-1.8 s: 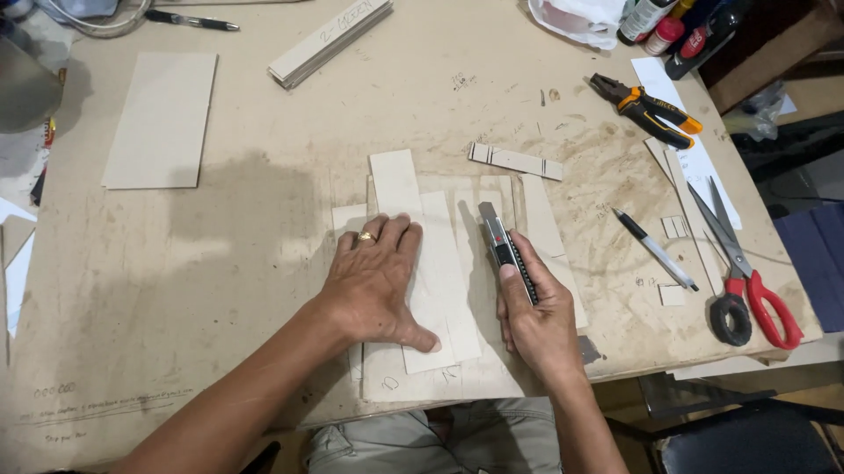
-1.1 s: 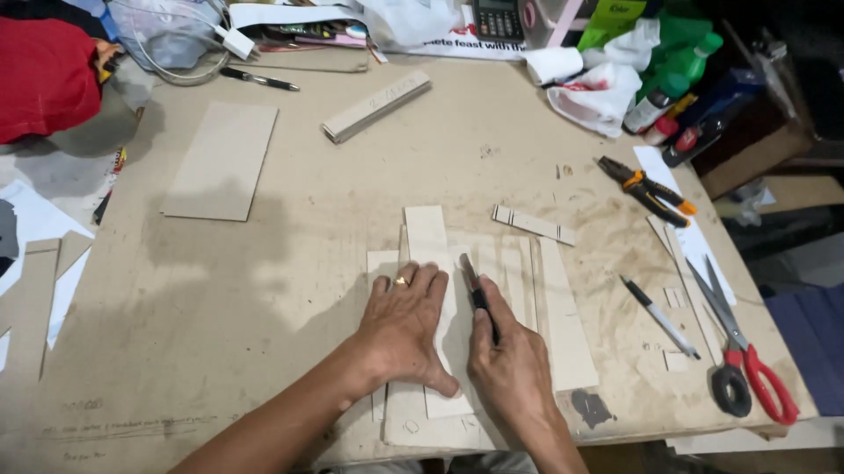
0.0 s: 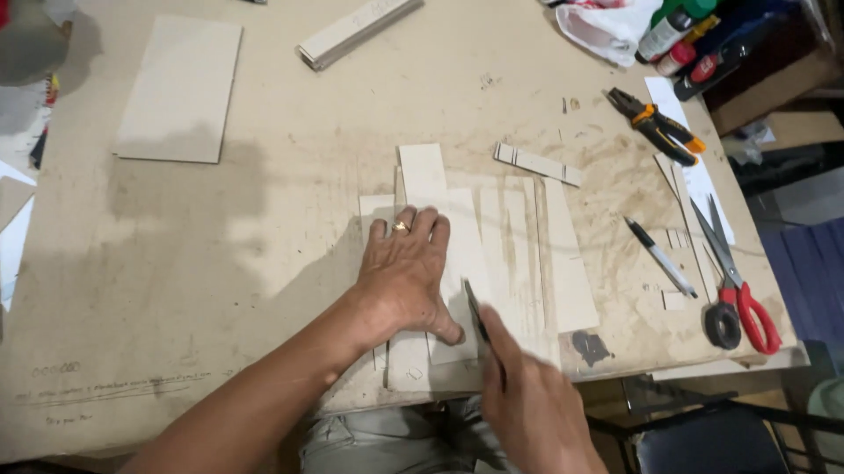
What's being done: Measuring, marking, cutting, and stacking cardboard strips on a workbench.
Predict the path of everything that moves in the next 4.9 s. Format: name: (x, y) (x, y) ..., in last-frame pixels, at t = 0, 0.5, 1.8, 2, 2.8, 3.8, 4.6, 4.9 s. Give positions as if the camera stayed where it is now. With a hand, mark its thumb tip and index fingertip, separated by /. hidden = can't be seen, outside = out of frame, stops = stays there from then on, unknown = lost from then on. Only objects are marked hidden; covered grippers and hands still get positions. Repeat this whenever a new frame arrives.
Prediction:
black utility knife: (479, 323) (488, 377) (460, 212) (457, 206) (567, 337) (568, 266) (596, 290) (596, 290)
clear pen with black grip: (659, 257) (659, 257) (659, 257) (659, 257) (659, 257) (659, 257) (598, 328) (521, 307)
narrow cardboard strip marked GREEN: (471, 257) (471, 257) (471, 257) (471, 257) (471, 257) (443, 253) (448, 308) (453, 306)
left hand: (458, 345)/(444, 224) (458, 344)/(446, 227) (461, 346)/(446, 220) (459, 345)/(445, 218) (461, 351)/(446, 237) (430, 343)/(414, 284) (427, 369)/(430, 353) (443, 359)/(439, 343)
right hand: (487, 360)/(485, 305) (508, 435)/(499, 377) (473, 244)/(470, 202) (471, 237)/(465, 198) (546, 366)/(560, 320) (582, 291)/(584, 263) (556, 316)/(536, 314) (490, 307)/(477, 297)

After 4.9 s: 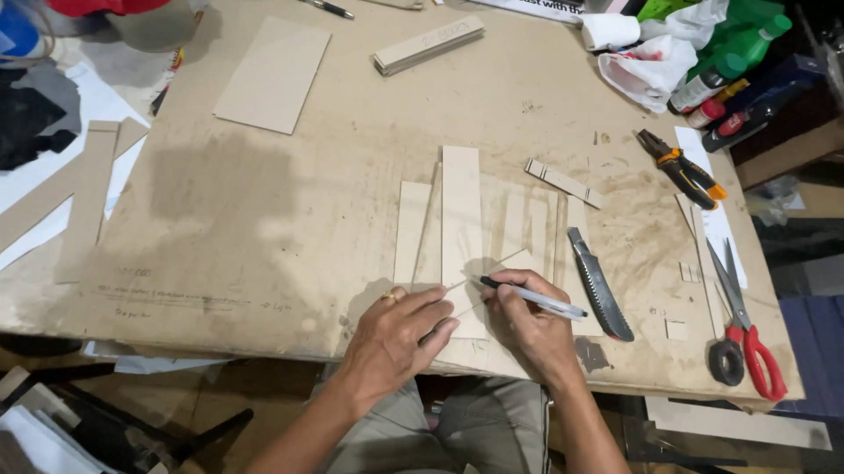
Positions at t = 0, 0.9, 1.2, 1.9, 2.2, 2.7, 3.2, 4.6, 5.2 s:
clear pen with black grip: (531, 296) (532, 283) (523, 285) (530, 283) (520, 286) (572, 272) (536, 278) (549, 271) (543, 272)
right hand: (504, 288)/(493, 281) (488, 293)/(484, 296) (482, 294)/(476, 296) (486, 289)/(481, 291) (478, 298)/(473, 302) (521, 276)/(514, 275) (494, 286)/(488, 289) (505, 278)/(500, 281) (503, 277)/(497, 280)

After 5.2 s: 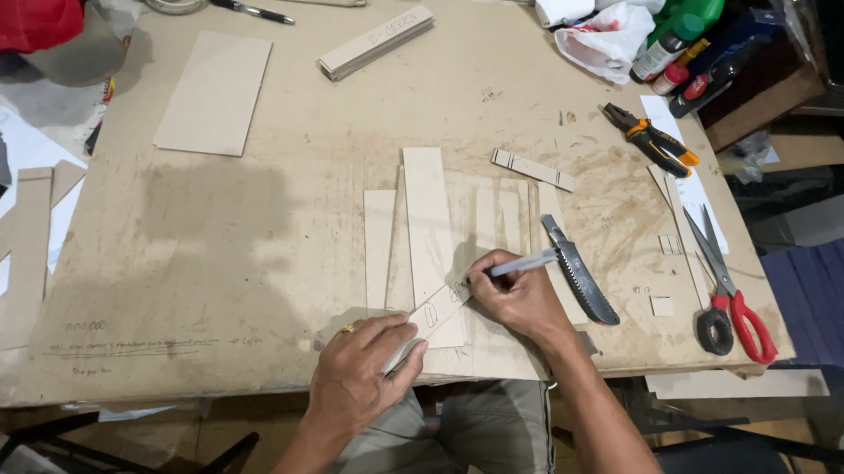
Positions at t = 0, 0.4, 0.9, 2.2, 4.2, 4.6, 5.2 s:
clear pen with black grip: (514, 266) (525, 262) (534, 254) (650, 251) (654, 260) stops
narrow cardboard strip marked GREEN: (443, 305) (444, 301) (447, 301) (425, 267) (383, 20) (387, 27) (389, 36)
stack of cardboard strips: (376, 42) (376, 42) (376, 42) (376, 42) (376, 42) (376, 42) (387, 56)
left hand: (422, 346)/(414, 329) (423, 345)/(413, 328) (423, 346)/(414, 329) (407, 334)/(388, 296) (342, 32)/(340, 41) (346, 38)/(343, 45) (385, 71)/(357, 56)
right hand: (474, 276)/(468, 280) (484, 273)/(478, 276) (487, 263)/(481, 267) (600, 296)/(593, 300) unknown

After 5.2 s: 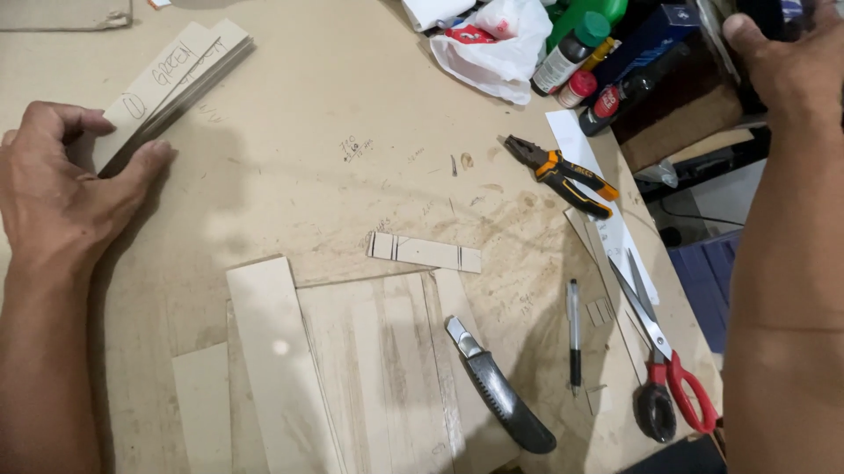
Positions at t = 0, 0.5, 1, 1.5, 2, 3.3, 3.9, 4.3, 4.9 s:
stack of cardboard strips: (181, 100) (183, 93) (187, 90) (200, 90) (185, 97) (315, 172) outside outside outside
left hand: (159, 145)/(102, 129) (143, 144)/(104, 128) (143, 168)/(103, 125) (195, 173)/(135, 138) (141, 174)/(111, 144) (249, 230)/(250, 190) outside outside outside
right hand: (732, 17)/outside (580, 286)/(576, 282) (596, 431)/(594, 417) (597, 414)/(594, 401) (611, 410)/(603, 399) (613, 399)/(610, 381) outside outside outside

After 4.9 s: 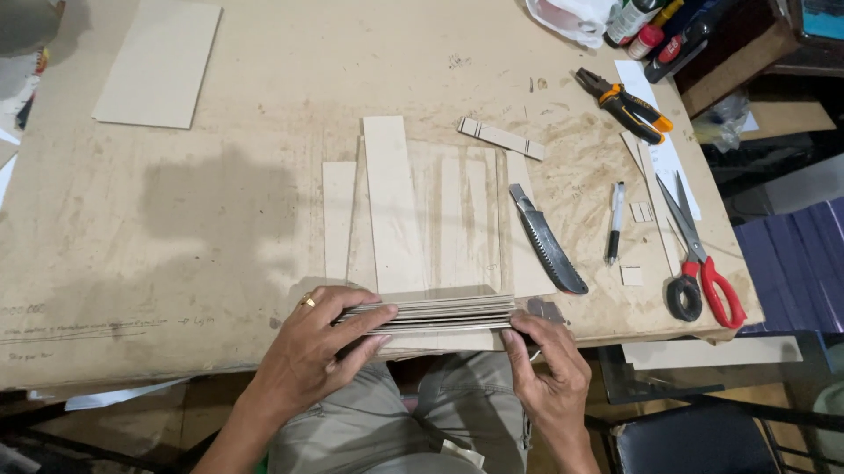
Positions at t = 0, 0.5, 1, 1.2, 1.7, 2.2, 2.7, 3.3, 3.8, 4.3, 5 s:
narrow cardboard strip marked GREEN: hidden hidden hidden hidden hidden hidden (446, 337) (598, 318) (602, 308) (502, 309) (451, 312)
left hand: (383, 336)/(393, 309) (383, 339)/(394, 307) (382, 337)/(392, 304) (381, 340)/(391, 304) (379, 349)/(391, 303) (380, 349)/(392, 300) (375, 345)/(392, 299) (374, 333)/(387, 323) (364, 330)/(393, 326) (371, 334)/(387, 340) (374, 338)/(386, 339)
right hand: (506, 337)/(512, 321) (507, 336)/(514, 321) (507, 335)/(507, 326) (509, 335)/(506, 329) (504, 339)/(507, 337) (526, 348)/(524, 335) (550, 338)/(547, 327) (693, 329)/(690, 322) (695, 314)/(694, 305) (606, 317)/(596, 294) (522, 330)/(517, 310)

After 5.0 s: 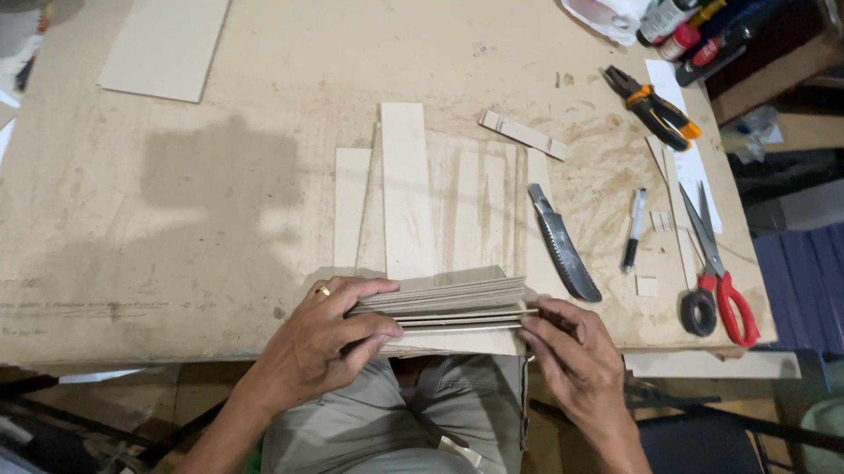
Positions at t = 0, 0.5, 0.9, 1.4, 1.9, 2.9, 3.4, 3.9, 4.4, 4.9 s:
narrow cardboard strip marked GREEN: (462, 316) (577, 325) (491, 321) hidden hidden hidden hidden hidden hidden hidden
stack of cardboard strips: (442, 303) (442, 299) (444, 302) (429, 293) (415, 277) (442, 268) (443, 269) (448, 274) (446, 265) (446, 259)
left hand: (381, 338)/(393, 341) (383, 340)/(399, 329) (387, 342)/(387, 325) (386, 314)/(375, 267) (384, 292)/(363, 214) (386, 287)/(391, 272) (382, 292)/(398, 269) (387, 290)/(402, 264) (389, 284)/(407, 253) (391, 277)/(404, 264)
right hand: (532, 338)/(529, 317) (673, 352)/(669, 338) (591, 339)/(590, 319) (498, 306)/(516, 253) (481, 292)/(487, 232) (491, 292)/(487, 273) (491, 288)/(488, 276) (509, 280)/(504, 265) (512, 274)/(501, 264) (674, 305)/(668, 296)

